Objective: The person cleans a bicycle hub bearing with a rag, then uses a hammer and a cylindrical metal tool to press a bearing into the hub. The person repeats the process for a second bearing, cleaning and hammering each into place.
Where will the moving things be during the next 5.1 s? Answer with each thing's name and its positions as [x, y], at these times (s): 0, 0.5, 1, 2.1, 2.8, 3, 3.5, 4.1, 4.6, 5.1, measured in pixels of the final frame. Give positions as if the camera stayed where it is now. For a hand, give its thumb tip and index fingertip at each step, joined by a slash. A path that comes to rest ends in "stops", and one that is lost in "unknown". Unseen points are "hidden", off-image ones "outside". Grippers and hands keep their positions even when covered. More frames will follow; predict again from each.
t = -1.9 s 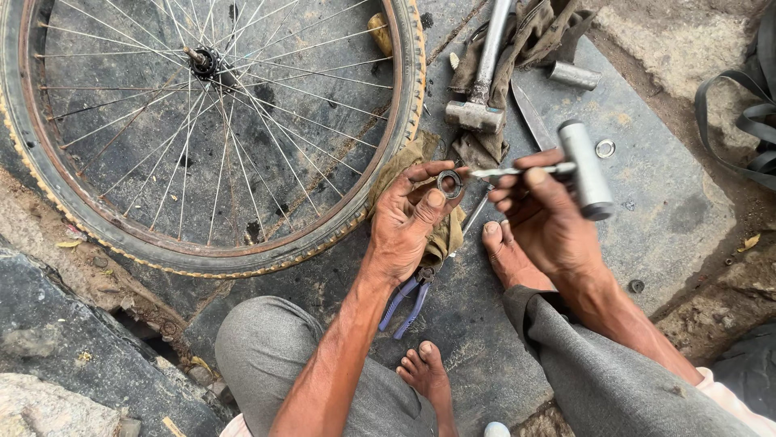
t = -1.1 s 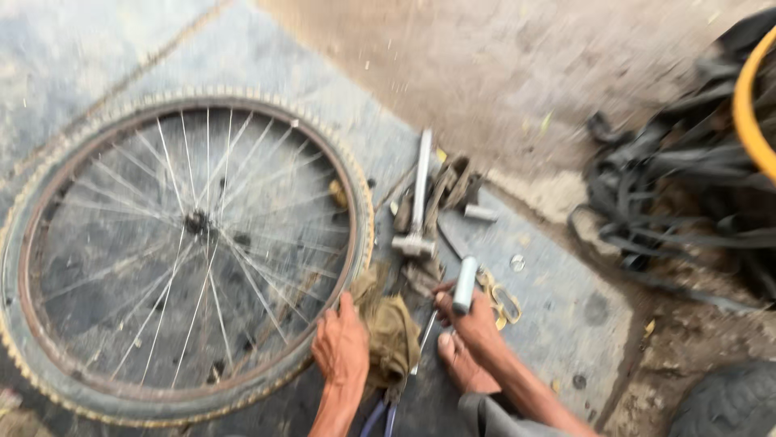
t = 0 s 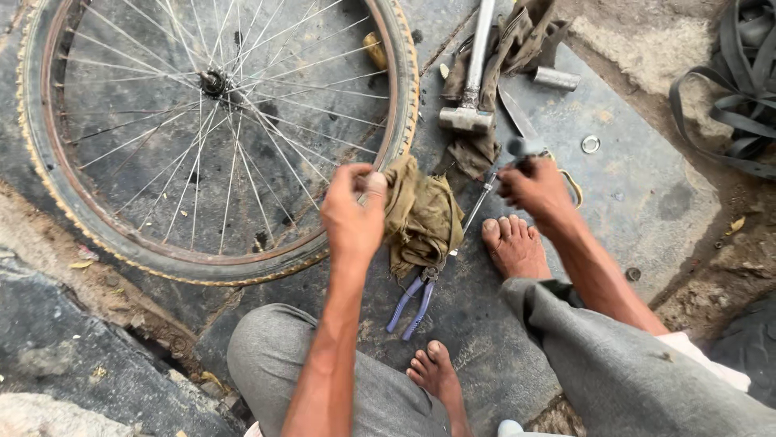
silver T-handle tool: [521, 151] [521, 117] stops
olive-green rag: [421, 218] [421, 218] [420, 199] [464, 143] [436, 164] [414, 161] [420, 161] [407, 162] [430, 177] [411, 169]
left hand: [376, 178]/[368, 169] [343, 170]/[366, 168] [349, 167]/[376, 162] [459, 182]/[451, 182] [401, 177]/[385, 167] [425, 181]/[421, 178] [384, 162]/[416, 150] [387, 178]/[375, 153] [424, 185]/[427, 179] [376, 172]/[385, 167]
right hand: [503, 170]/[501, 178] [434, 173]/[438, 175] [460, 151]/[466, 152] [521, 100]/[522, 91] [485, 145]/[490, 133] [484, 151]/[485, 135] [488, 157]/[495, 149] [487, 180]/[484, 168] [489, 176]/[486, 162] [485, 189]/[483, 169]

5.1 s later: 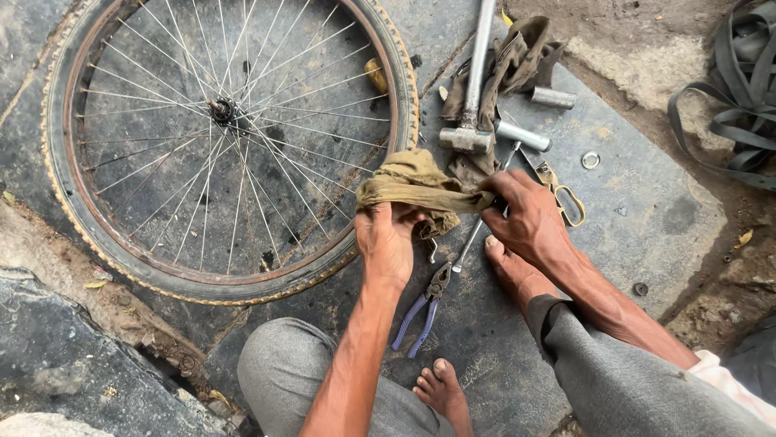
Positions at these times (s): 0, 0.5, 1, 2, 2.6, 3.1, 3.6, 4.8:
olive-green rag: [415, 191] [429, 189] [436, 197] [437, 191] [430, 194] [434, 198] [444, 184] [432, 195]
left hand: [381, 193]/[390, 188] [437, 203]/[436, 208] [464, 226]/[453, 225] [461, 217]/[449, 212] [460, 223]/[448, 230] [454, 225]/[447, 228] [443, 217]/[432, 200] [456, 230]/[448, 222]
right hand: [488, 208]/[486, 188] [495, 196]/[488, 177] [478, 210]/[476, 200] [481, 206]/[473, 190] [470, 226]/[457, 202] [467, 219]/[466, 229] [484, 197]/[489, 191] [472, 216]/[470, 219]

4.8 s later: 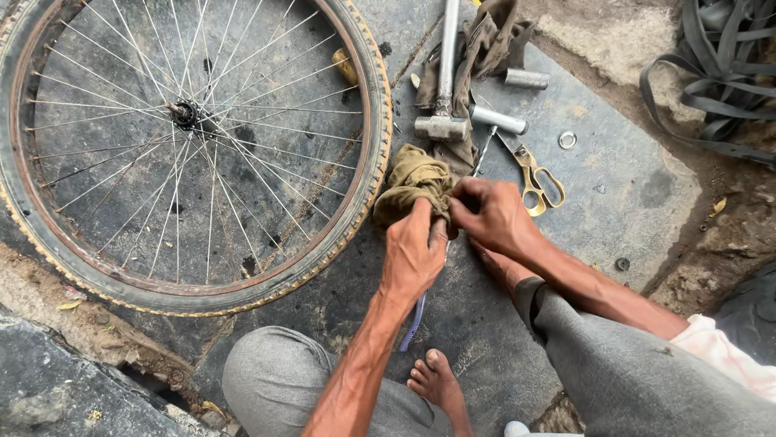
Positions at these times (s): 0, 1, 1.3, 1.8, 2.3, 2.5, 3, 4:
left hand: [441, 218]/[432, 211] [442, 215]/[433, 212] [446, 215]/[437, 204] [450, 216]/[443, 208] [446, 210]/[440, 192] [439, 209]/[435, 197] [432, 201]/[432, 198] [445, 215]/[435, 212]
right hand: [456, 203]/[454, 206] [453, 213]/[445, 196] [447, 194]/[446, 198] [450, 200]/[450, 206] [452, 217]/[458, 201] [454, 210]/[459, 197] [475, 181]/[474, 170] [460, 200]/[457, 194]

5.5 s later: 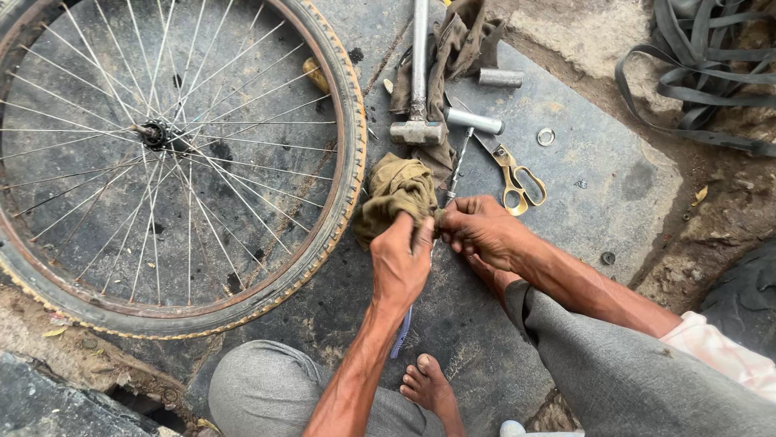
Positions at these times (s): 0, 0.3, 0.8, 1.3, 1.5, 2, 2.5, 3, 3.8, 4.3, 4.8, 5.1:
small metal bearing ring: hidden [407, 198] hidden hidden hidden [419, 204] hidden hidden hidden hidden hidden [464, 210]
olive-green rag: [396, 195] [410, 184] [398, 190] [396, 192] [398, 193] [405, 188] [399, 195] [396, 193] [398, 193] [399, 196] [399, 192] [390, 196]
left hand: [428, 220]/[422, 232] [402, 204]/[412, 204] [426, 214]/[427, 217] [429, 227]/[419, 233] [431, 224]/[419, 228] [415, 210]/[418, 209] [432, 217]/[426, 212] [439, 226]/[435, 227] [436, 222]/[422, 233] [431, 222]/[425, 229] [425, 220]/[425, 227] [350, 214]/[373, 189]
right hand: [438, 220]/[438, 225] [484, 175]/[485, 168] [438, 210]/[434, 201] [440, 224]/[431, 209] [441, 210]/[443, 209] [482, 189]/[484, 189] [449, 209]/[440, 195] [446, 219]/[434, 201] [450, 231]/[439, 212] [444, 228]/[447, 232] [446, 221]/[444, 210] [463, 196]/[465, 202]

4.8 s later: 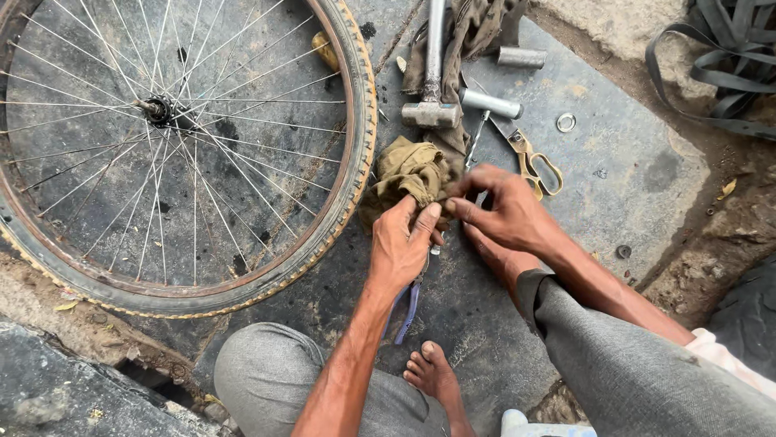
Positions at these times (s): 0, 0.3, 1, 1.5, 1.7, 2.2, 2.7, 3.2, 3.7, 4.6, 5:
small metal bearing ring: hidden [476, 198] [455, 194] hidden hidden hidden hidden hidden hidden [603, 85] [545, 109]
olive-green rag: [409, 177] [399, 181] [408, 177] [407, 177] [405, 175] [410, 170] [408, 171] [408, 171] [409, 168] [415, 190] [399, 223]
left hand: [436, 207]/[434, 214] [358, 199]/[382, 174] [419, 202]/[402, 177] [434, 218]/[426, 206] [425, 213]/[416, 212] [420, 210]/[420, 197] [426, 208]/[423, 191] [422, 206]/[423, 203] [417, 205]/[410, 193] [433, 248]/[419, 239] [408, 285]/[394, 285]
right hand: [457, 209]/[455, 197] [476, 183]/[477, 190] [457, 194]/[464, 194] [443, 220]/[448, 210] [440, 221]/[440, 209] [436, 212]/[437, 193] [442, 212]/[441, 193] [435, 216]/[430, 200] [439, 221]/[424, 195] [491, 203]/[476, 186] [477, 225]/[472, 213]

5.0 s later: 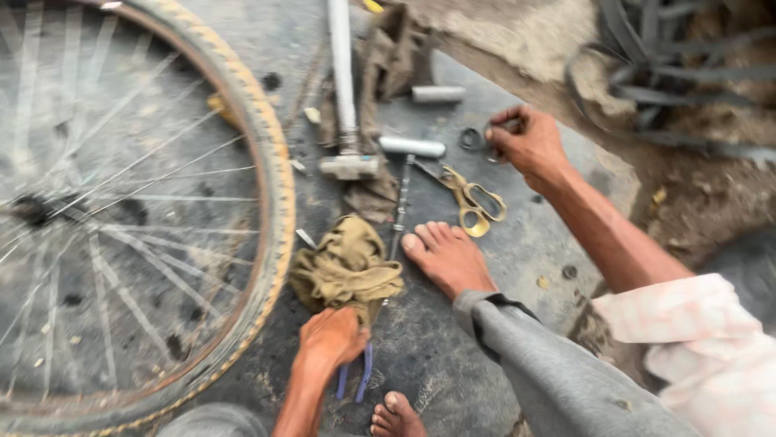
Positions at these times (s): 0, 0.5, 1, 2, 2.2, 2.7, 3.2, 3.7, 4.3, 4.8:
olive-green rag: [346, 266] [345, 263] [351, 255] [409, 264] stops
hollow metal cylinder tool: [438, 93] [438, 93] [432, 98] [357, 268] [347, 268] [356, 256] [470, 136] [473, 141] stops
steel-handled hammer: [344, 104] [344, 104] [344, 104] [349, 114] [356, 113] [477, 79] [643, 189] [618, 191] [606, 195] [564, 185]
left hand: [363, 330]/[349, 331] [358, 321]/[330, 318] [358, 271]/[346, 276] [370, 273]/[368, 260] [351, 275]/[358, 259] [373, 266]/[358, 238] [469, 157]/[479, 122] [461, 153]/[478, 129] [464, 156]/[481, 133] [468, 156]/[484, 131]
right hand: [423, 260]/[417, 247] [445, 186]/[448, 148] [445, 112]/[444, 80] [348, 141]/[340, 136] [364, 137]/[349, 137] [430, 258]/[421, 245] [422, 265]/[413, 250] [627, 173]/[604, 189] [613, 192]/[597, 202] [549, 208]/[571, 177]

